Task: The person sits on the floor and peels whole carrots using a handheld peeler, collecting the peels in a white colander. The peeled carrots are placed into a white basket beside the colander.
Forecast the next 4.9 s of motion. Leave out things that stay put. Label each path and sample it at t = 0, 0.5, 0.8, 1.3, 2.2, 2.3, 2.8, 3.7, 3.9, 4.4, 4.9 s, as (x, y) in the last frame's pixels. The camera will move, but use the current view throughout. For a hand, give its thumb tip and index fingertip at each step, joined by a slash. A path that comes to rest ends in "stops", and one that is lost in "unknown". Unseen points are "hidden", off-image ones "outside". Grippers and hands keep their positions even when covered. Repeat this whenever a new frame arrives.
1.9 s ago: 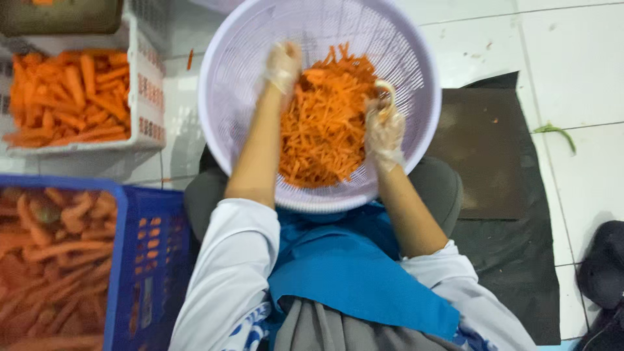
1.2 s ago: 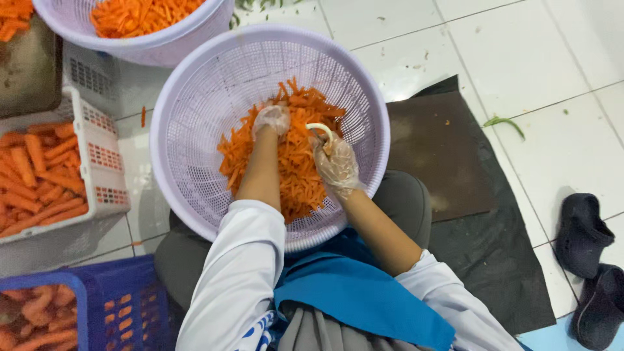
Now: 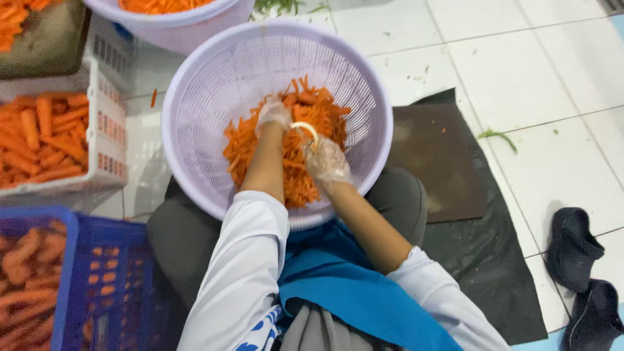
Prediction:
white handheld peeler: (312, 137) (336, 104) (307, 119) (290, 135) (286, 127) (311, 116) (311, 115) (304, 105) (309, 107) (316, 98) (316, 104)
thick tapered carrot: (285, 108) (285, 109) (273, 126) (276, 127) (273, 150) (276, 150) (277, 145) (280, 140) (274, 135) (270, 136) (272, 140)
left hand: (282, 115)/(282, 111) (273, 109)/(273, 106) (275, 130)/(272, 128) (262, 119)/(279, 121) (257, 139)/(271, 138) (255, 140)/(272, 141) (255, 138)/(276, 139) (256, 133)/(268, 124) (254, 128)/(274, 127) (248, 130)/(272, 129) (258, 136)/(277, 136)
right hand: (305, 145)/(314, 151) (314, 116)/(320, 114) (287, 133)/(285, 121) (291, 134)/(296, 134) (296, 135)/(302, 137) (310, 118)/(315, 124) (310, 120)/(311, 129) (307, 121)/(310, 125) (309, 118)/(309, 121) (316, 119)/(315, 117) (314, 116)/(318, 126)

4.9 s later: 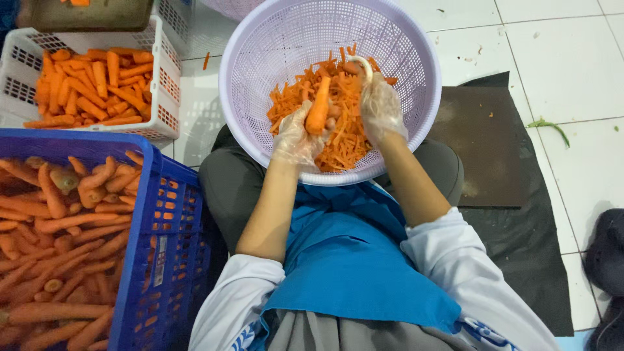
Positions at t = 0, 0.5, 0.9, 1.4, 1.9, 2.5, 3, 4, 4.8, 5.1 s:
white handheld peeler: (367, 71) (369, 69) (353, 76) (355, 83) (375, 65) (370, 66) (335, 114) (336, 98) (332, 103) (356, 76)
thick tapered carrot: (319, 104) (316, 102) (322, 105) (327, 112) (345, 113) (312, 106) (320, 116) (316, 120) (317, 117) (316, 113)
left hand: (306, 99)/(324, 102) (301, 93)/(320, 98) (307, 99)/(324, 105) (314, 102)/(331, 106) (323, 109)/(327, 83) (290, 89)/(311, 86) (307, 91)/(330, 96) (303, 91)/(324, 103) (302, 95)/(323, 106) (303, 92)/(318, 101)
right hand: (363, 83)/(365, 95) (362, 84)/(363, 93) (358, 87)/(360, 96) (357, 88)/(362, 98) (347, 83)/(346, 86) (354, 80)/(350, 80) (337, 121)/(346, 118) (338, 106)/(347, 105) (341, 109)/(352, 110) (357, 88)/(360, 99)

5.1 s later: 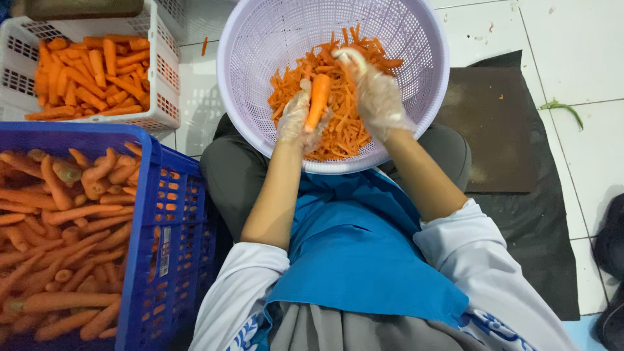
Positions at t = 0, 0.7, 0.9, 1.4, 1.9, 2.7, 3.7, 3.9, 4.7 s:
white handheld peeler: (358, 62) (332, 95) (365, 63) (353, 68) (357, 72) (345, 74) (369, 57) (334, 88) (364, 65)
right hand: (359, 74)/(362, 86) (337, 96)/(346, 95) (364, 73)/(370, 85) (357, 79)/(365, 91) (355, 79)/(366, 94) (348, 88)/(354, 92) (365, 80)/(368, 78) (345, 90)/(348, 94) (360, 77)/(368, 86)

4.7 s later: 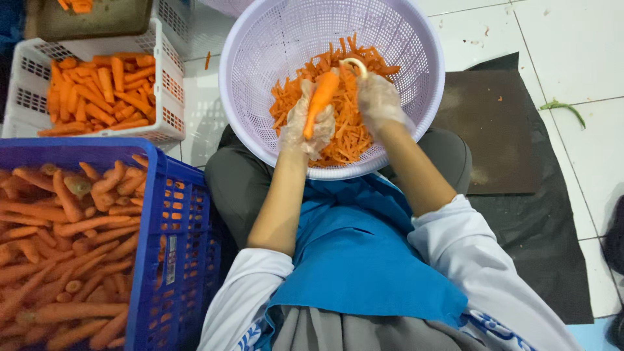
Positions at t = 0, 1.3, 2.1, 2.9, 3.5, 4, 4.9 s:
white handheld peeler: (361, 68) (373, 73) (364, 74) (351, 77) (349, 71) (333, 90) (355, 73)
long thin carrot: hidden hidden hidden (324, 98) (322, 105) (316, 108) (315, 111)
left hand: (300, 84)/(325, 94) (275, 82)/(272, 77) (304, 84)/(303, 82) (317, 87)/(328, 92) (312, 103)/(322, 107) (309, 102)/(318, 106) (301, 106)/(321, 110)
right hand: (357, 80)/(365, 88) (372, 82)/(373, 93) (359, 86)/(362, 93) (350, 91)/(352, 96) (351, 84)/(357, 93) (335, 102)/(343, 98) (352, 75)/(356, 85)

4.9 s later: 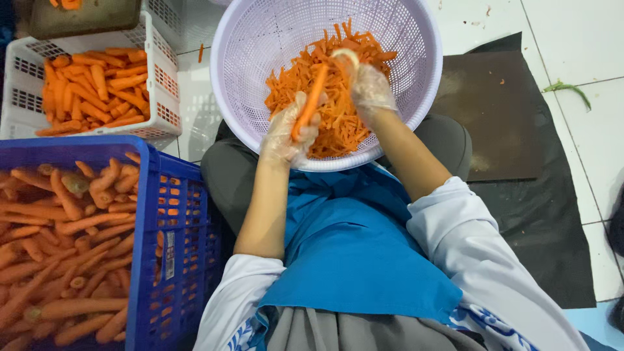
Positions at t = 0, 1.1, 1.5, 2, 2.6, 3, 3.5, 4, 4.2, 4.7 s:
white handheld peeler: (352, 60) (339, 63) (325, 83) (318, 91) (344, 63) (354, 48) (332, 69) (323, 86) (330, 68) (335, 65)
long thin carrot: (311, 101) (314, 101) (309, 100) (308, 98) (312, 83) (326, 101) (313, 100) (312, 95) (311, 102) (307, 90)
left hand: (296, 97)/(318, 100) (296, 95)/(321, 97) (298, 93)/(312, 95) (296, 92)/(309, 92) (309, 83)/(304, 69) (320, 94)/(327, 92) (308, 92)/(313, 98) (302, 87)/(311, 102) (300, 94)/(317, 105) (296, 86)/(313, 93)
right hand: (349, 63)/(353, 74) (337, 70)/(346, 79) (326, 89)/(337, 88) (322, 95)/(333, 91) (336, 79)/(336, 88) (344, 63)/(337, 58) (338, 76)/(344, 77) (326, 94)/(333, 88) (331, 86)/(339, 80) (337, 78)/(341, 79)

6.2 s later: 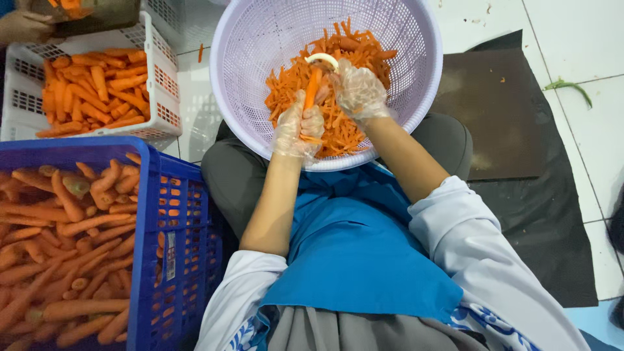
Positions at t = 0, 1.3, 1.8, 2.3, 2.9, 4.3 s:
white handheld peeler: (331, 62) (354, 50) (331, 77) (363, 48) (353, 56) (411, 70)
long thin carrot: (311, 98) (326, 110) (311, 92) (313, 96) (320, 104) hidden
left hand: (298, 90)/(306, 115) (315, 104)/(324, 116) (298, 91)/(310, 107) (301, 98)/(322, 94) (307, 104)/(333, 108) (286, 36)/(287, 41)
right hand: (334, 77)/(342, 74) (334, 68)/(335, 72) (334, 87)/(342, 91) (361, 62)/(364, 67) (346, 64)/(359, 75) (398, 79)/(393, 85)

